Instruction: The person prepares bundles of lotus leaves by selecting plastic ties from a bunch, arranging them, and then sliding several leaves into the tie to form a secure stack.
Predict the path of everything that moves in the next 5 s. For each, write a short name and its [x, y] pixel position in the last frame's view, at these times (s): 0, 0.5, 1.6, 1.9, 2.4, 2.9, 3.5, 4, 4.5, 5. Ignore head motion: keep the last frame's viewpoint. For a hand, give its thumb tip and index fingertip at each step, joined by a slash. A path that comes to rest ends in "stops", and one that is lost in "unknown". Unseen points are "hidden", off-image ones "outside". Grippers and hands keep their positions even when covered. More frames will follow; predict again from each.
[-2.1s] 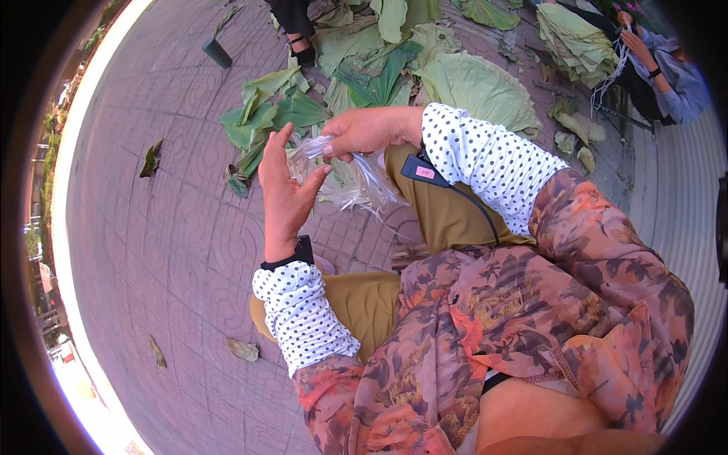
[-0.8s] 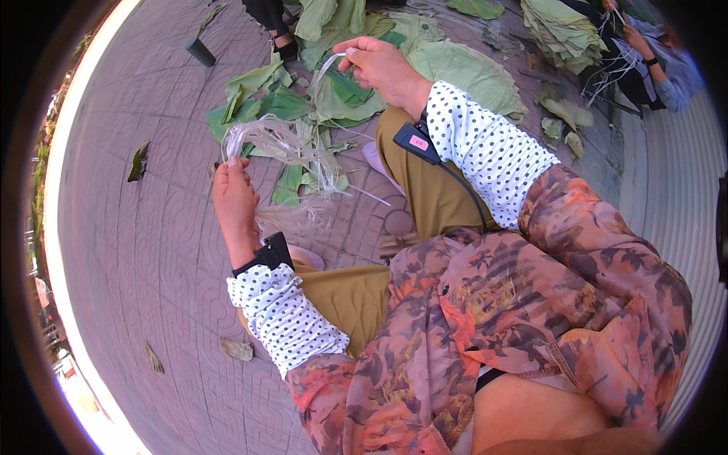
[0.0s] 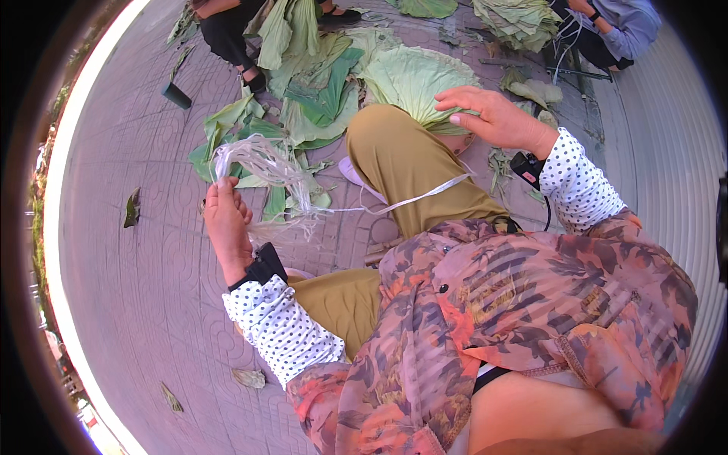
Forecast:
bunch of white plastic ties: [259, 163] [285, 134] [279, 152] [296, 170] [297, 174] [266, 134] [253, 148] [251, 159] [241, 186] [311, 205]
left hand: [222, 179]/[235, 182] [258, 145]/[269, 156] [261, 151]/[272, 162] [280, 155]/[288, 166] [280, 161]/[285, 167] [234, 146]/[231, 143] [259, 140]/[276, 132] [261, 150]/[275, 141] [239, 177]/[250, 178] [278, 160]/[289, 168]
right hand: [450, 119]/[435, 107] [283, 113]/[273, 107] [286, 156]/[266, 140] [290, 169]/[256, 146] [292, 168]/[292, 164] [272, 110]/[275, 120] [271, 146]/[265, 132] [282, 169]/[257, 131] [263, 151]/[253, 140] [264, 160]/[257, 152]

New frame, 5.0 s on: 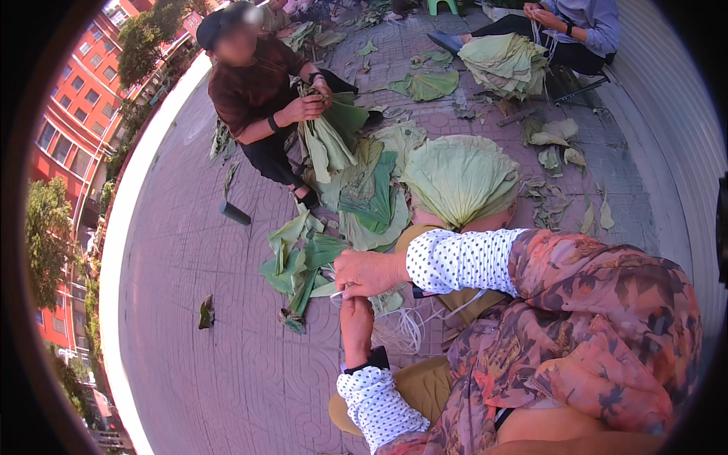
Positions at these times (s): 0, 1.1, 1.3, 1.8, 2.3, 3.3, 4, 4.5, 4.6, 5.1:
bunch of white plastic ties: [389, 322] [366, 286] [357, 287] [343, 310] [342, 311] [338, 290] [383, 306] [367, 307] [366, 312] [347, 312]
left hand: [357, 290]/[366, 295] [345, 282]/[353, 286] [331, 286]/[337, 287] [300, 306]/[305, 305] [298, 307]/[303, 305] [325, 286]/[335, 287] [354, 282]/[361, 282] [344, 292]/[354, 293] [345, 298]/[352, 297] [325, 307]/[344, 301]
right hand: [348, 295]/[341, 289] [335, 234]/[331, 235] [347, 193]/[344, 201] [379, 167]/[370, 177] [349, 222]/[344, 221] [346, 275]/[345, 277] [348, 284]/[341, 288] [352, 294]/[337, 297] [354, 301]/[337, 304] [351, 294]/[344, 295]

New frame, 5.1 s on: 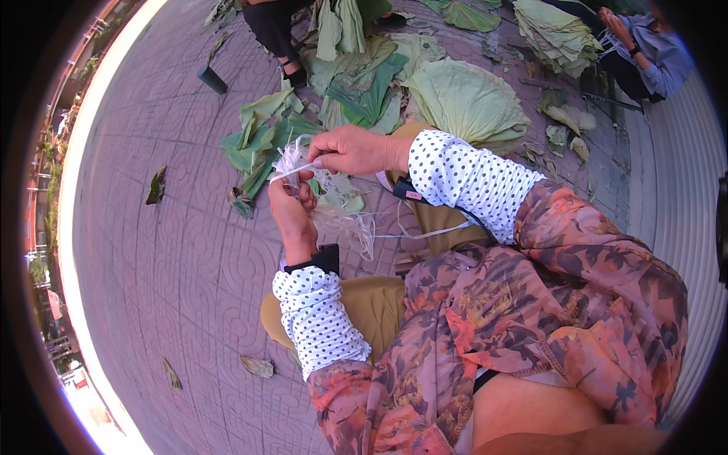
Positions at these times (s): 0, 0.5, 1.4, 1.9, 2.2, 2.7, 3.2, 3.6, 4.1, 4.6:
bunch of white plastic ties: [307, 188] [313, 160] [308, 136] [312, 124] [311, 117] [315, 128] [315, 155] [314, 158] [303, 166] [332, 199]
left hand: [280, 175]/[306, 173] [289, 158]/[318, 163] [305, 150]/[340, 158] [311, 146]/[340, 157] [310, 147]/[334, 159] [320, 157]/[326, 154] [316, 172]/[316, 169] [309, 174]/[304, 172] [284, 172]/[282, 172] [294, 157]/[294, 160]
right hand: [320, 163]/[309, 163] [326, 160]/[314, 171] [322, 145]/[305, 148] [322, 140]/[307, 136] [323, 140]/[315, 138] [325, 144]/[319, 139] [323, 160]/[320, 155] [322, 159]/[316, 155] [320, 178]/[318, 176] [315, 161]/[306, 158]

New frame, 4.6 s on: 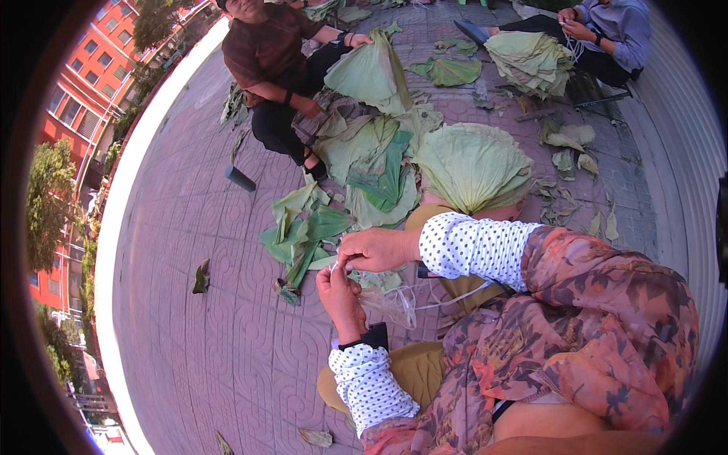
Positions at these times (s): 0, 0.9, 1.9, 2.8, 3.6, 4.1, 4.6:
bunch of white plastic ties: [370, 293] [368, 290] [371, 287] [359, 296] [345, 299] [352, 295] [356, 283]
left hand: [336, 264]/[336, 265] [336, 267]/[345, 266] [340, 272]/[348, 272] [326, 283]/[330, 286] [311, 298]/[316, 296] [328, 286]/[330, 284] [334, 276]/[335, 270]
right hand: [352, 270]/[345, 267] [350, 266]/[346, 261] [350, 257]/[348, 259] [399, 303]/[384, 305] [410, 243]/[395, 229] [355, 286]/[356, 289] [358, 269]/[358, 272]

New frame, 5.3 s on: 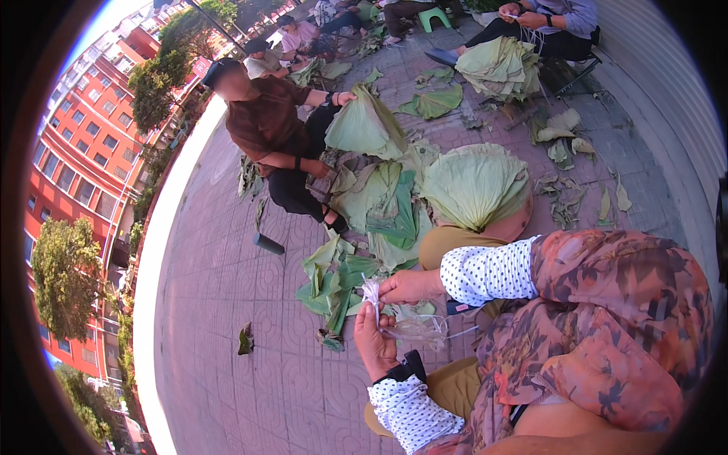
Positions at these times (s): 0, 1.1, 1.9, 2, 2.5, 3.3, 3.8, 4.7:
bunch of white plastic ties: [382, 305] [393, 324] [405, 329] stops
left hand: [367, 306]/[371, 301] [374, 319]/[373, 316] [387, 320]/[379, 315] [387, 320]/[379, 315] [388, 319]/[380, 314] [393, 318]/[383, 311] [395, 319]/[386, 313] [391, 319]/[388, 317]
right hand: [384, 303]/[373, 304] [401, 319]/[403, 316] [395, 315]/[386, 315] [396, 316]/[388, 315] [397, 318]/[389, 318] [395, 316]/[390, 313] [398, 317]/[397, 311] [395, 316]/[396, 314]

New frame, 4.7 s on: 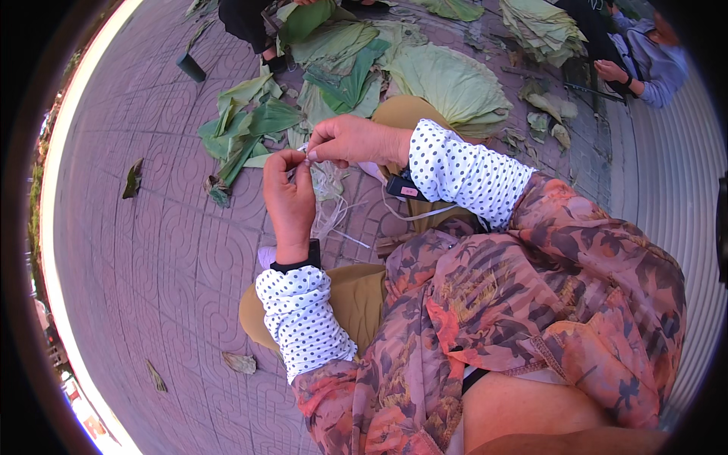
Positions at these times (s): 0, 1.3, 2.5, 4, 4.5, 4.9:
bunch of white plastic ties: [325, 188] [332, 186] [333, 188] [336, 188] [343, 178] [350, 176]
left hand: [304, 163]/[300, 159] [314, 166]/[309, 161] [319, 166]/[314, 160] [322, 169]/[316, 163] [324, 167]/[317, 161] [329, 170]/[323, 165]
right hand: [312, 159]/[313, 159] [317, 147]/[310, 133] [319, 153]/[318, 150] [314, 145]/[310, 143] [314, 115]/[312, 125] [318, 98]/[311, 107]

